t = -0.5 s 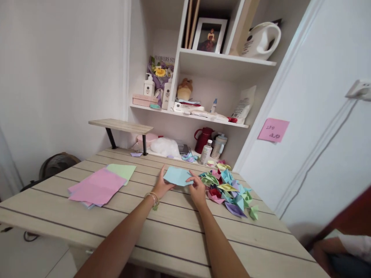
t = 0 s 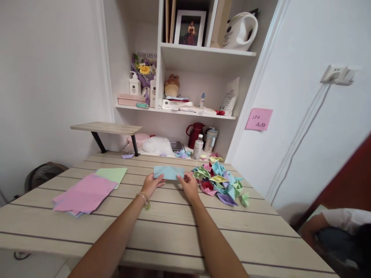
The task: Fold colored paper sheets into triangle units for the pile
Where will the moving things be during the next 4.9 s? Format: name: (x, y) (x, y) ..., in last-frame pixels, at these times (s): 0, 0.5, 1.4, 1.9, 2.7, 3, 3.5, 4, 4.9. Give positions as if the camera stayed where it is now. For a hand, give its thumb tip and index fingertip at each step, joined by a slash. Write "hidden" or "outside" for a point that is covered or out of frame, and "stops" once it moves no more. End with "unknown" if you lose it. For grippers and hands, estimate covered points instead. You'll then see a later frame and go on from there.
light blue paper sheet: (169, 172) (168, 171) (167, 171) (170, 168) (170, 174) (170, 173) (170, 172) (169, 176) (172, 181)
left hand: (165, 177)/(163, 175) (160, 173)/(154, 172) (167, 179)/(166, 174) (167, 177)/(168, 177) (168, 181)/(167, 174) (168, 181)/(168, 178) (167, 178)/(163, 172) (166, 177)/(167, 176) (168, 179)/(169, 174)
right hand: (179, 178)/(179, 175) (177, 179)/(181, 168) (175, 179)/(176, 174) (174, 180)/(174, 178) (173, 180)/(172, 178) (175, 179)/(174, 178) (176, 178)/(177, 174) (176, 176)/(173, 179) (173, 183)/(173, 174)

